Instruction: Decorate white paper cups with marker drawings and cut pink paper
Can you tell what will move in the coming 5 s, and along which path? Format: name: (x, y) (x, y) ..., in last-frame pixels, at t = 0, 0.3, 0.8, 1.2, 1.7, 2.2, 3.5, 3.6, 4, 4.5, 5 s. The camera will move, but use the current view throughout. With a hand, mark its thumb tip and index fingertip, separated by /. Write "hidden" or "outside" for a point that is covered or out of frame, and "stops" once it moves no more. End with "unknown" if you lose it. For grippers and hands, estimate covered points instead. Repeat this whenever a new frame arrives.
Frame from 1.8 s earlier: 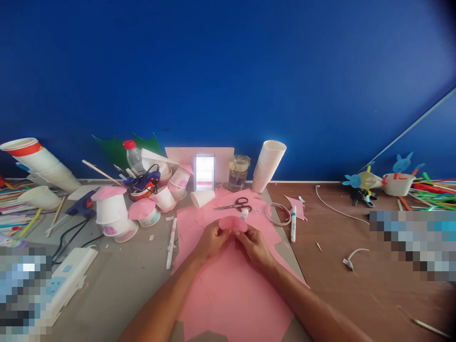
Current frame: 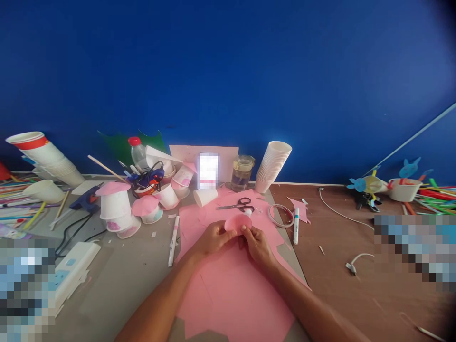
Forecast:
pink paper cone: (237, 224) (238, 224) (231, 221) (233, 222) (235, 228) (229, 240) (229, 231) (230, 233) (226, 244) stops
right hand: (242, 224)/(242, 243) (242, 223)/(242, 243) (236, 233)/(233, 237) (235, 233)/(231, 236) (236, 233)/(234, 239) (248, 224)/(239, 225) (239, 232)/(238, 222) (240, 232)/(238, 222) (236, 232)/(233, 229) (235, 233)/(232, 230) (234, 235)/(230, 231)

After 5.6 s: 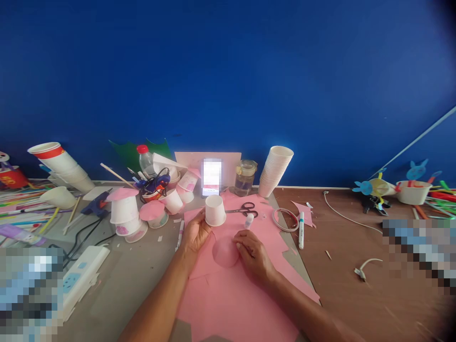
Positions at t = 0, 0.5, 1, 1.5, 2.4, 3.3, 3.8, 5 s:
small white paper cup: (215, 211) (235, 237) (233, 237) (221, 224) stops
white marker with blue band: (301, 231) (301, 231) (301, 231) (301, 231) (301, 225) (218, 239) (220, 247) (227, 260)
white marker cap: (302, 217) (302, 217) (302, 217) (302, 217) (301, 218) (208, 222) (212, 223) (220, 232)
left hand: (207, 211)/(207, 202) (225, 225)/(228, 219) (234, 249)/(238, 224) (227, 229)/(222, 207) (210, 214)/(202, 199) (205, 211)/(214, 207) (215, 214)/(220, 216) (221, 219)/(227, 223)
right hand: (239, 242)/(231, 244) (237, 247)/(237, 229) (233, 246)/(239, 244) (241, 244)/(236, 242) (296, 231)/(300, 227) (227, 249)/(224, 246) (221, 240)/(215, 240) (225, 232)/(220, 240)

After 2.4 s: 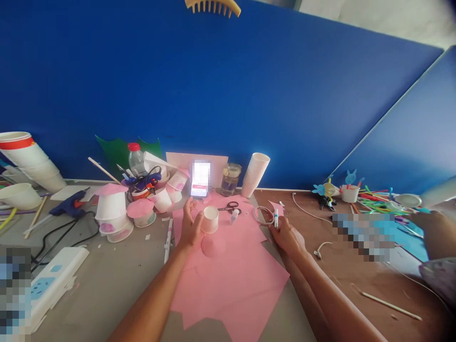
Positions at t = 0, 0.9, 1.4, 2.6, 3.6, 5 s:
white marker with blue band: (276, 219) (211, 226) (213, 233) (220, 243) (225, 238) (238, 220)
white marker cap: (276, 212) (203, 212) (207, 213) (214, 219) (216, 217) hidden
left hand: (201, 210)/(192, 197) (197, 206)/(204, 203) (207, 208)/(211, 210) (213, 212)/(217, 216) (215, 208)/(217, 213) unknown
right hand: (272, 225)/(275, 221) (217, 238)/(215, 235) (213, 230)/(206, 232) (216, 223)/(211, 231) (215, 223)/(217, 233) (233, 210)/(230, 208)

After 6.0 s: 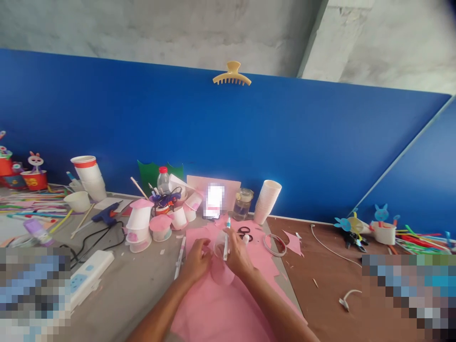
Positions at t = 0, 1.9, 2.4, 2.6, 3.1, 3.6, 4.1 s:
small white paper cup: (221, 246) (211, 254) (213, 256) (212, 255) (212, 258) (218, 256) (217, 253)
white marker with blue band: hidden (250, 280) (245, 285) (244, 289) (243, 294) (255, 289) (243, 275)
left hand: (211, 250)/(211, 241) (217, 269)/(216, 265) (217, 270)/(218, 268) (214, 269)/(215, 268) (214, 272)/(215, 264) (225, 271)/(220, 257) (225, 267)/(221, 255)

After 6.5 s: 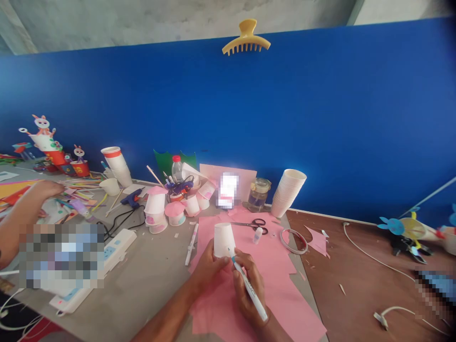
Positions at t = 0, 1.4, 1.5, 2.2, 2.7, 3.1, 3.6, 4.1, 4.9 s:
white marker with blue band: (249, 288) (248, 285) (247, 284) (249, 284) (248, 282) (248, 281) (248, 281) (252, 279) (251, 278)

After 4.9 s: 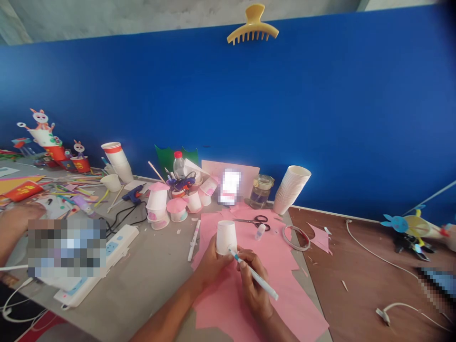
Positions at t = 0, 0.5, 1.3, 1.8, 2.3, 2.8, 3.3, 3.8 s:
left hand: (235, 253)/(232, 239) (218, 239)/(231, 250) (218, 239)/(224, 254) (217, 239)/(222, 256) (216, 239)/(222, 257) (215, 239)/(222, 257) stops
right hand: (244, 261)/(237, 259) (243, 262)/(236, 262) (244, 258)/(240, 254) (246, 259)/(240, 257) (246, 257)/(240, 256) (252, 254)/(244, 255) (250, 256)/(242, 258) (248, 256)/(240, 261)

